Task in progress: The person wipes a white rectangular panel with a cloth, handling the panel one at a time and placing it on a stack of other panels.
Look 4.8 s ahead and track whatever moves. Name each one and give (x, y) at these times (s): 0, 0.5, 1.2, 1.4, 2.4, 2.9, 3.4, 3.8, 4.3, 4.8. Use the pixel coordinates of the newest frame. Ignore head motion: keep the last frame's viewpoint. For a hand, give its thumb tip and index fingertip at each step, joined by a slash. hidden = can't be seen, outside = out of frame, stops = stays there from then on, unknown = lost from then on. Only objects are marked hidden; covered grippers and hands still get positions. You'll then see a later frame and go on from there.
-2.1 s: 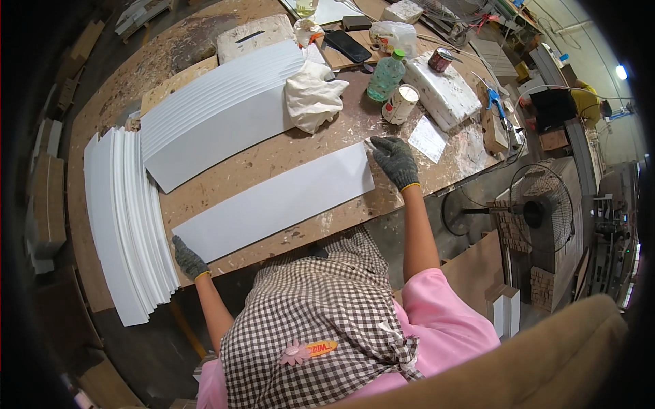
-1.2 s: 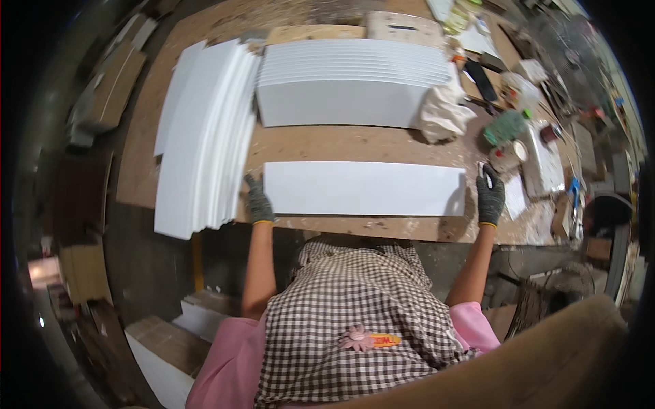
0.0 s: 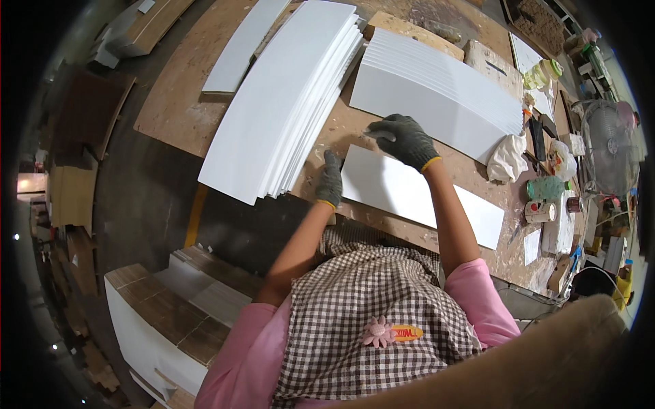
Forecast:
white rectangular panel: (424, 199) (412, 198) (400, 190) (401, 192) (430, 200) (427, 206) (421, 193) (445, 209) (319, 96) (262, 87)
white cloth: (507, 160) (507, 160) (514, 154) (516, 156) (458, 205) (386, 126) (455, 199) (512, 217) (499, 173) (417, 204)
small gray sanding block: (377, 134) (524, 247) (527, 263) stops
left hand: (328, 156)/(332, 154) (319, 155)/(330, 154) (327, 146)/(329, 151) (331, 146)/(329, 154) (354, 189)/(357, 165) (351, 175)/(352, 164) (342, 157)/(346, 152) (358, 194)/(364, 186) (220, 208)/(215, 177) (208, 182)/(212, 163)
right hand: (383, 143)/(375, 133) (518, 246)/(528, 244) (500, 163)/(515, 151) (506, 170)/(511, 158) (440, 206)/(466, 193) (381, 131)/(382, 128) (460, 217)/(463, 200) (518, 233)/(523, 220) (499, 177)/(502, 171) (427, 217)/(426, 204)

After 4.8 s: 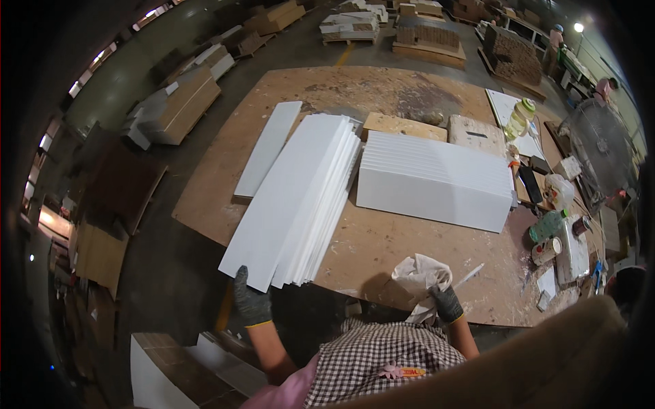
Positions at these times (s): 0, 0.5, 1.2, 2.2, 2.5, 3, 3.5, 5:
white rectangular panel: (435, 200) (435, 200) (426, 239) (412, 272) (431, 273) (422, 270) stops
white cloth: (422, 278) (486, 244) (500, 250) (489, 266) (403, 256) (489, 272) (468, 255) (510, 269)
left hand: (241, 271)/(243, 256) (351, 215)/(352, 209) (346, 215)/(340, 213) (343, 246)/(350, 252) (343, 242)/(355, 246) (346, 239)/(360, 251) (338, 254)/(338, 245) (338, 252)/(340, 250)
right hand: (431, 288)/(430, 277) (491, 233)/(495, 228) (507, 244)/(509, 241) (475, 263)/(488, 251) (382, 266)/(398, 239) (478, 266)/(485, 261) (464, 259)/(476, 249) (507, 267)/(515, 263)

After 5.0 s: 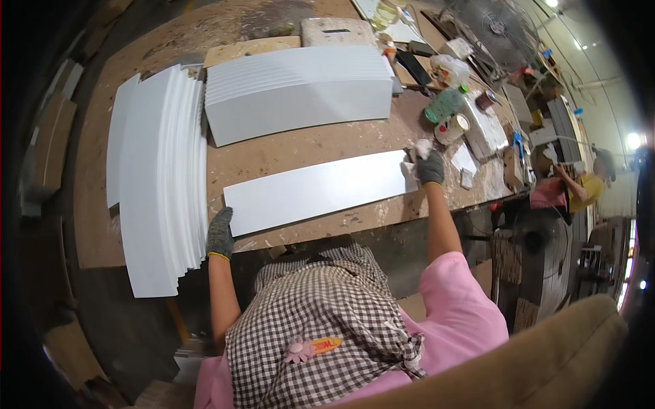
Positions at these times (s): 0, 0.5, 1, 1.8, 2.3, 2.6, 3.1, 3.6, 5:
white cloth: (418, 155) (243, 228) (324, 172) (236, 202) (414, 111) (393, 108) stops
small gray sanding block: (467, 179) (467, 179) (467, 179) (467, 179) (467, 179) (476, 175) (488, 170) (471, 160) (398, 138)
left hand: (227, 208)/(230, 205) (210, 201)/(237, 201) (229, 213)/(216, 209) (227, 207)/(225, 208) (218, 201)/(225, 205) (211, 202)/(219, 202) (212, 202)/(208, 201) (210, 212)/(203, 202) (210, 230)/(201, 215)
right hand: (414, 155)/(422, 148) (258, 241)/(237, 227) (308, 189)/(327, 154) (246, 217)/(233, 195) (410, 125)/(434, 110) (458, 169)/(471, 165) (471, 172)/(476, 168) (466, 162)/(468, 159) (398, 145)/(397, 132)

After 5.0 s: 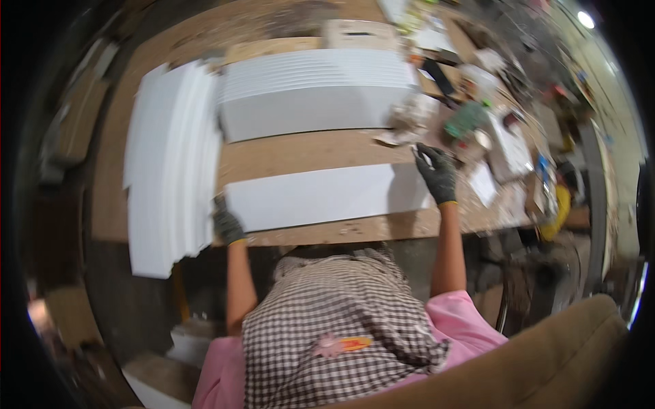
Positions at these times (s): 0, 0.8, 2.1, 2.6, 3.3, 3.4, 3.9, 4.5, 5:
white rectangular panel: (330, 194) (328, 188) (349, 190) (342, 189) (332, 190) (331, 191) (325, 196) (379, 196) (396, 194)
white cloth: (411, 120) (411, 120) (411, 120) (366, 190) (412, 184) (390, 178) (268, 199) (323, 151) (462, 213)
small gray sanding block: (419, 152) (237, 166) (491, 210) stops
left hand: (223, 210)/(216, 194) (256, 194)/(242, 183) (237, 187)/(234, 185) (240, 188)/(236, 185) (243, 184)/(254, 179) (238, 197)/(243, 187) (229, 187)/(248, 186) (262, 181)/(284, 177) (304, 190)/(313, 189)
right hand: (420, 160)/(421, 147) (252, 165)/(247, 162) (453, 155)/(470, 146) (373, 180)/(380, 168) (404, 185)/(415, 165) (372, 181)/(389, 158) (270, 182)/(267, 170) (351, 154)/(339, 146) (474, 195)/(478, 194)

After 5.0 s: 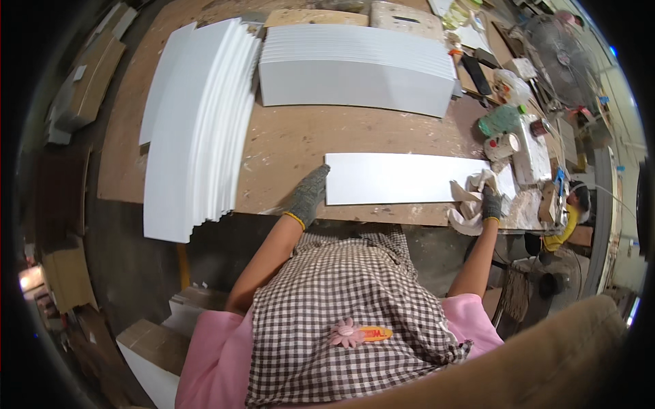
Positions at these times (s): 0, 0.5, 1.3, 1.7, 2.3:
white rectangular panel: (414, 178) (387, 182) (360, 152) (356, 152) (364, 175)
white cloth: (472, 200) (481, 200) (269, 161) (438, 151) (390, 163)
left hand: (321, 171)/(329, 170) (270, 181)/(274, 173) (228, 155)/(249, 142) (240, 142)/(256, 138) (254, 156)/(260, 160)
right hand: (484, 184)/(487, 183) (491, 182)/(485, 180) (281, 161)/(278, 151) (442, 137)/(449, 130) (397, 142)/(411, 130)

